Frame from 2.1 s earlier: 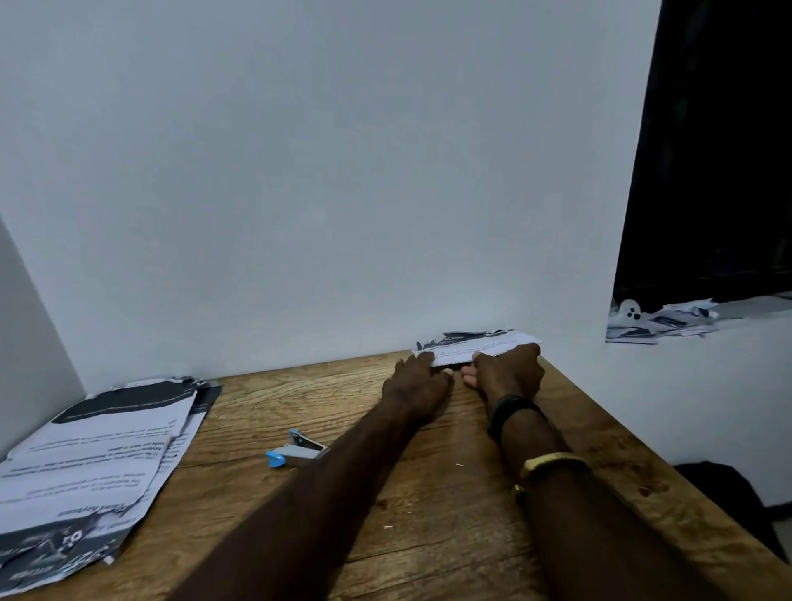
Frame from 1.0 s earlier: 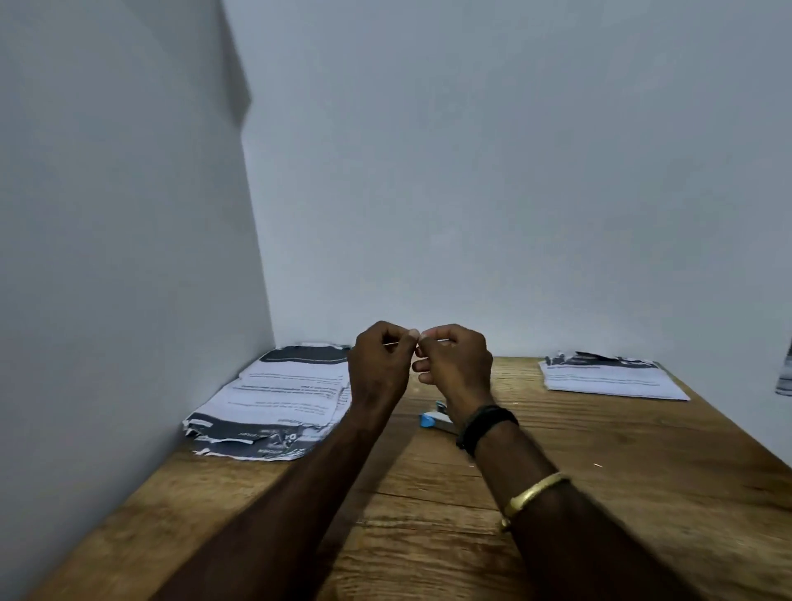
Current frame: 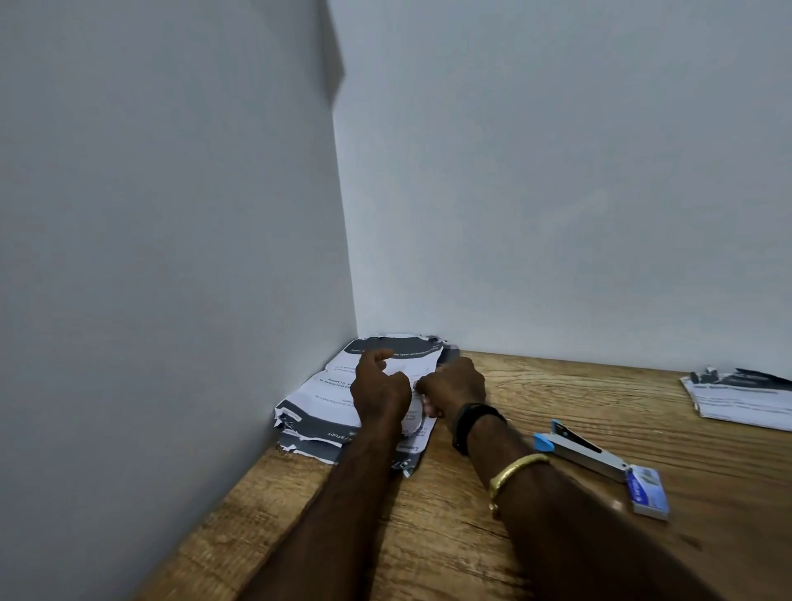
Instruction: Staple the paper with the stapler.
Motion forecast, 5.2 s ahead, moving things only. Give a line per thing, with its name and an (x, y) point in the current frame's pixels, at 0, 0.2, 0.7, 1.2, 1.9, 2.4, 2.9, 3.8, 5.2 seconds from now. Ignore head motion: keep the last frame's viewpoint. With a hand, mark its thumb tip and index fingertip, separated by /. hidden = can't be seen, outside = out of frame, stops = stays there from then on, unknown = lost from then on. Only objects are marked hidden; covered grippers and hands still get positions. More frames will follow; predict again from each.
printed paper titled Clean Keyboard: (356, 387) (367, 375) (436, 354) (552, 380) (574, 396) (506, 331) (488, 309) (486, 305) (462, 328)
blue and silver stapler: (582, 451) (582, 451) (582, 451) (582, 451) (582, 451) (582, 451) (572, 445) (611, 406) (571, 430)
left hand: (392, 383)/(390, 355) (397, 359)/(395, 337) (416, 328)/(416, 315) (503, 359)/(506, 346) (504, 344)/(504, 346) (552, 338)/(554, 358) (509, 358)/(495, 349) (510, 353)/(499, 344) (476, 345)/(473, 341)
right hand: (422, 386)/(423, 386) (427, 367)/(425, 370) (494, 357)/(496, 364) (622, 376)/(629, 363) (659, 359)/(664, 363) (573, 389)/(576, 379) (552, 453)/(567, 431) (596, 380)/(574, 384) (547, 433)/(568, 431)

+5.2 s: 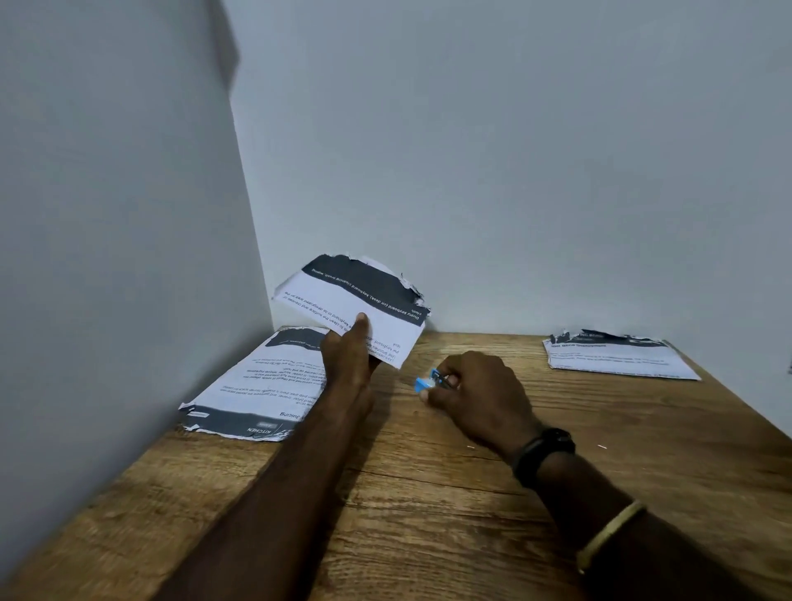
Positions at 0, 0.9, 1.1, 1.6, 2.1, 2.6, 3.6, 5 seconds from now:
printed paper titled Clean Keyboard: (355, 305) (397, 299) (414, 317) (510, 325) (628, 334) (623, 352) (631, 355) (631, 355)
printed paper titled Lemon Juicing: (262, 384) (262, 384) (262, 384) (262, 384) (262, 384) (262, 384) (262, 384) (397, 364)
blue and silver stapler: (437, 383) (452, 410) stops
left hand: (368, 319)/(366, 316) (410, 324)/(410, 323) (404, 323)/(397, 320) (469, 342)/(449, 324) (556, 358)/(557, 331) (582, 363)/(567, 343) (345, 357)/(345, 348) (346, 330)/(345, 330)
right hand: (423, 389)/(442, 386) (424, 359)/(430, 341) (457, 343)/(465, 346) (531, 343)/(537, 330) (663, 359)/(662, 343) (644, 357)/(655, 346) (354, 373)/(354, 368) (428, 327)/(420, 323)

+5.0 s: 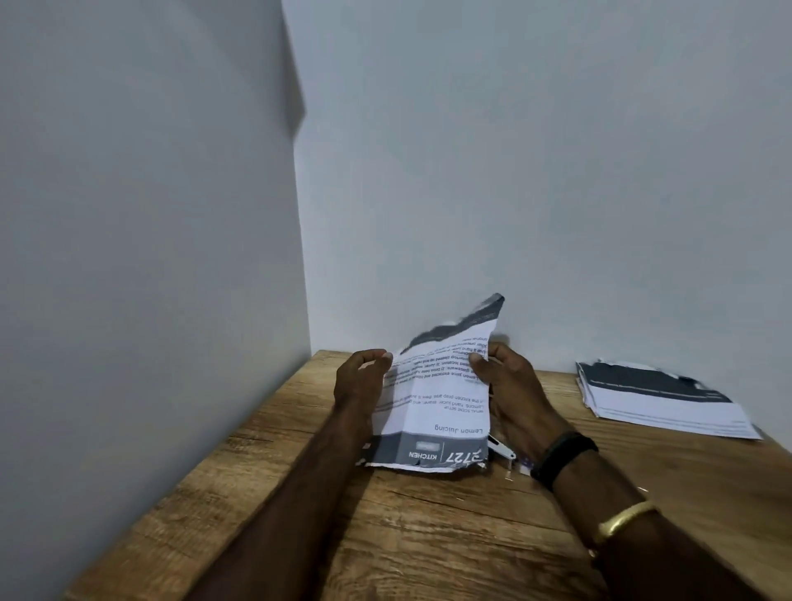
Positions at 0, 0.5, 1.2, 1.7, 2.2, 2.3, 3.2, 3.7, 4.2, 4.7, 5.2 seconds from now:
printed paper titled Lemon Juicing: (433, 394) (497, 412) (462, 335) (444, 350) (434, 340) (429, 339) (431, 334) (438, 333) (451, 334) (455, 336) (413, 342)
blue and silver stapler: (500, 447) (500, 447) (500, 447) (500, 447) (483, 422) (497, 402) (522, 407) (525, 407) (527, 407) (534, 407) (476, 422)
left hand: (391, 358)/(390, 358) (435, 378)/(445, 358) (474, 335)/(482, 336) (433, 374)/(437, 357) (420, 376)/(424, 355) (416, 373)/(419, 354) (417, 370)/(421, 350) (422, 370)/(426, 349) (432, 370)/(441, 351) (435, 370)/(441, 349) (405, 362)/(392, 330)
right hand: (470, 360)/(463, 355) (559, 385)/(555, 364) (520, 354)/(519, 355) (493, 416)/(493, 404) (484, 424)/(492, 405) (496, 402)/(501, 391) (510, 369)/(497, 396) (514, 372)/(499, 392) (511, 377)/(502, 389) (511, 375)/(510, 387) (466, 430)/(474, 424)

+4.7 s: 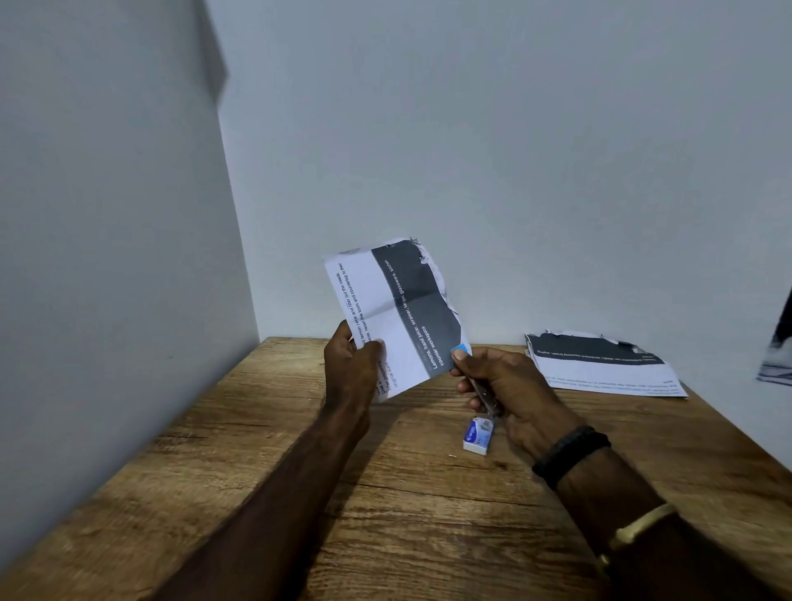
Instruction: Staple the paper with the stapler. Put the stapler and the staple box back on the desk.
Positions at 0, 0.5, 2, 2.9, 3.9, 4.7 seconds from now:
printed paper titled Lemon Juicing: (395, 315) (353, 323) (524, 331) (604, 355) (603, 368) (603, 368)
blue and silver stapler: (478, 382) (423, 400) (415, 411) (415, 411) (450, 405) (448, 405)
small blue and white staple box: (478, 435) (478, 435) (478, 435) hidden (480, 442) (477, 397)
left hand: (377, 351)/(381, 328) (346, 344)/(331, 312) (472, 352)/(466, 337) (558, 379)/(545, 372) (447, 413)/(441, 384) (445, 398)/(424, 383)
right hand: (452, 351)/(451, 363) (409, 410)/(417, 403) (553, 360)/(555, 343) (629, 377)/(643, 358) (456, 422)/(480, 418) (468, 404)/(473, 396)

